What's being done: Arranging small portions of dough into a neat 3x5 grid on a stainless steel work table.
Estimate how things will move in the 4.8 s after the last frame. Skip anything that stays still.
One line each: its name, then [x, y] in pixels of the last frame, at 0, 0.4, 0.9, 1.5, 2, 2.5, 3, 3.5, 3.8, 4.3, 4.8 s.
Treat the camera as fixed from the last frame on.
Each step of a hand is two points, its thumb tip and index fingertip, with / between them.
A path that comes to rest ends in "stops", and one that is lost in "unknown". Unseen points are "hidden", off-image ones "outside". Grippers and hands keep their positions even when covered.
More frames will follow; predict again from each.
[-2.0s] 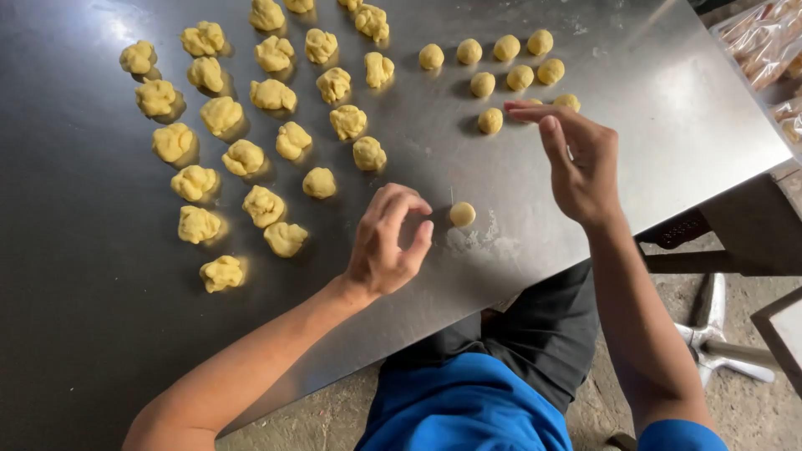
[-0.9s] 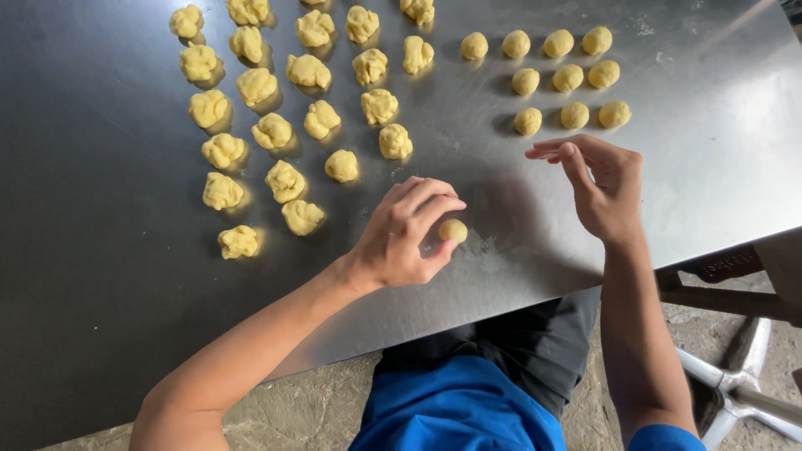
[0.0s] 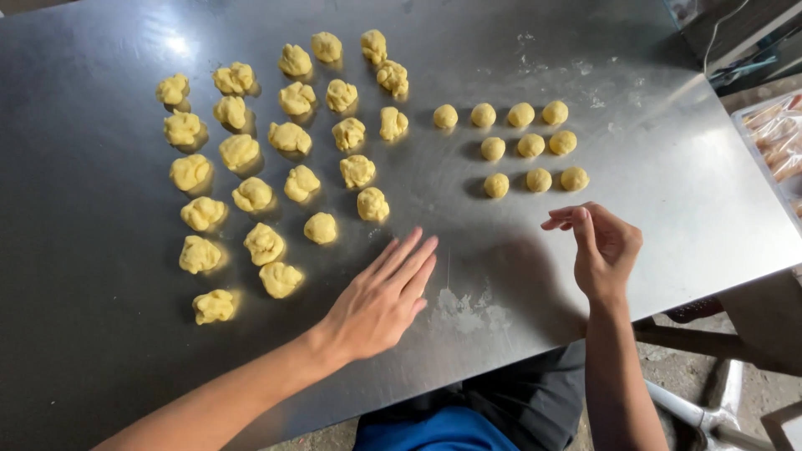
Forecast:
smooth yellow dough ball: hidden hidden hidden hidden hidden [459, 251] [459, 251] [459, 251] [459, 251] [460, 252] [468, 276]
left hand: [424, 299]/[434, 256] [479, 302]/[498, 267] [483, 300]/[501, 265] [489, 287]/[498, 256] [510, 323]/[525, 283] [396, 276]/[404, 266] [404, 290]/[403, 290] stops
right hand: [577, 206]/[551, 217] [564, 205]/[540, 218] [552, 219]/[528, 229] [524, 247]/[505, 254] [516, 249]/[495, 257] [472, 250]/[459, 232] [409, 296]/[404, 258] [475, 237]/[471, 223] [459, 275]/[450, 235] [462, 264]/[456, 252] [460, 279]/[455, 258]

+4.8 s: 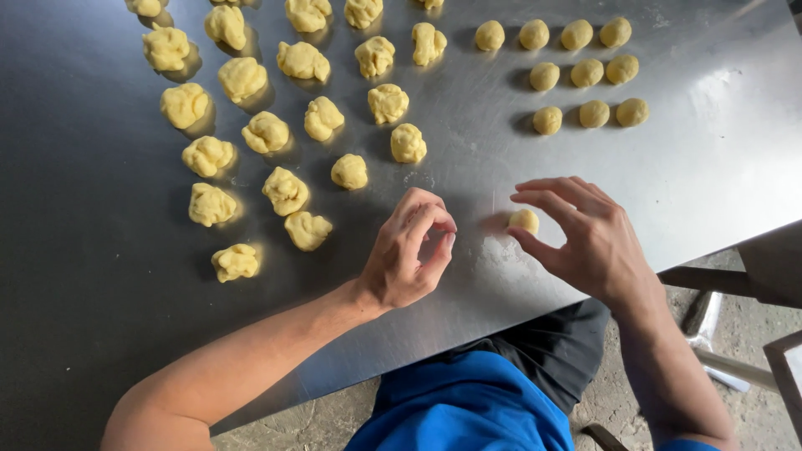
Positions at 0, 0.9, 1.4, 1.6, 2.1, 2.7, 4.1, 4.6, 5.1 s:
right hand: [512, 226]/[508, 203] [459, 276]/[465, 215] [438, 275]/[434, 230] [471, 217]/[470, 173] [500, 222]/[503, 186] [446, 270]/[443, 242] [431, 251]/[424, 219] [439, 238]/[434, 197] [550, 204]/[552, 174]

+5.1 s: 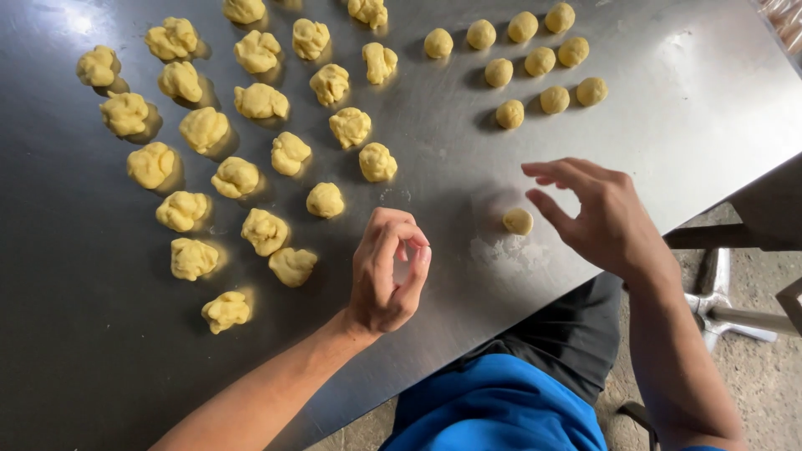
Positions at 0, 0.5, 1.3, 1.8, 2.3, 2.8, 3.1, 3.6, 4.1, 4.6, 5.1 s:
right hand: [525, 199]/[521, 169] [510, 244]/[509, 213] [517, 228]/[528, 211] [525, 225]/[511, 218] [518, 236]/[522, 210] [510, 239]/[503, 213] [493, 220]/[510, 207] [517, 221]/[511, 206] [531, 236]/[520, 223] [520, 252]/[520, 222] [494, 245]/[501, 190]

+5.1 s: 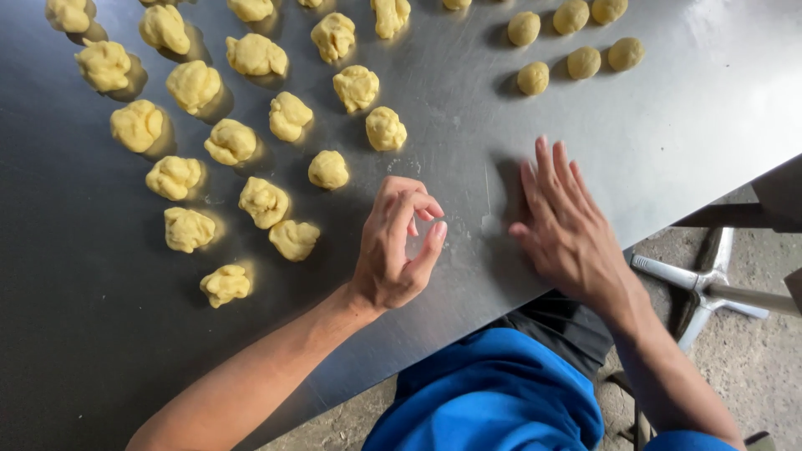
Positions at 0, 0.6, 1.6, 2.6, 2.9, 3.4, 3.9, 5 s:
left hand: [441, 224]/[436, 226] [440, 224]/[435, 224] [438, 225]/[435, 228] [435, 222]/[429, 226] [436, 220]/[430, 222] [437, 223]/[430, 228] [416, 216]/[416, 238] [412, 212]/[416, 242]
right hand: [510, 223]/[521, 164] [458, 251]/[453, 206] [471, 172]/[470, 129] [502, 200]/[502, 161] [433, 183]/[426, 138] [454, 174]/[446, 135] [451, 174]/[443, 132] [509, 223]/[504, 186]

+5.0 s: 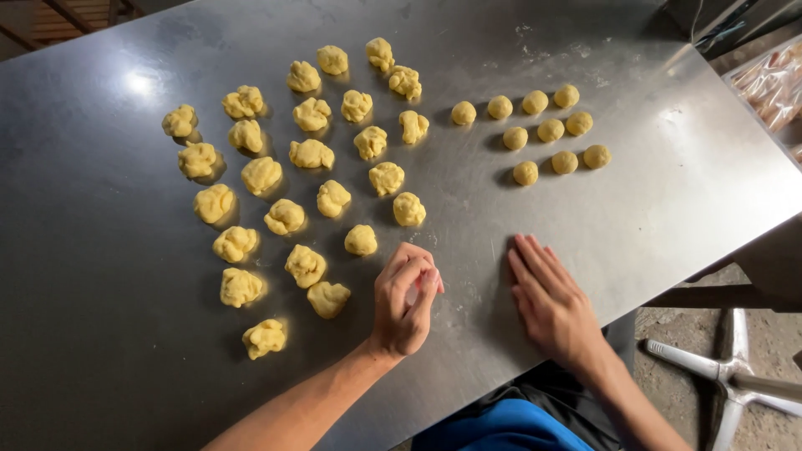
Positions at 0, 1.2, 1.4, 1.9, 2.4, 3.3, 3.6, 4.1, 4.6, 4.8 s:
smooth yellow dough ball: hidden hidden [524, 252] [524, 252] [527, 250] [476, 144] stops
oblong lump of yellow dough: [414, 127] [414, 127] [414, 127] [414, 127] [414, 127] [414, 127] [414, 127] [407, 123] [506, 219] [499, 271]
left hand: [432, 271]/[435, 298] [452, 285]/[440, 280] [452, 284]/[441, 279] [451, 279]/[441, 281] [449, 277]/[441, 284] [432, 266]/[443, 285] [431, 266]/[444, 285] [431, 275]/[443, 291] [436, 271]/[445, 291] [439, 276]/[443, 294]
right hand: [514, 284]/[507, 253] [451, 255]/[434, 229] [493, 232]/[480, 211] [530, 282]/[512, 242] [531, 270]/[516, 263] [472, 157]/[468, 138] [476, 145]/[472, 120] [407, 139]/[418, 131] [503, 230]/[501, 212] [500, 284]/[488, 257]

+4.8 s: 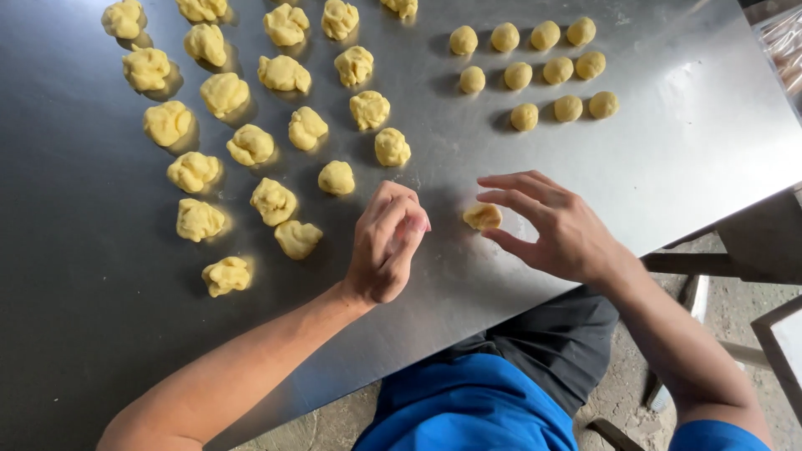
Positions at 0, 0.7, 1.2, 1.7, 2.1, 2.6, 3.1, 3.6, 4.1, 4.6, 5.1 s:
right hand: [482, 233]/[472, 203] [413, 248]/[412, 179] [419, 239]/[419, 175] [453, 228]/[451, 172] [421, 245]/[412, 192] [419, 224]/[408, 177] [436, 214]/[431, 167] [460, 197]/[454, 152] [464, 189]/[468, 142] stops

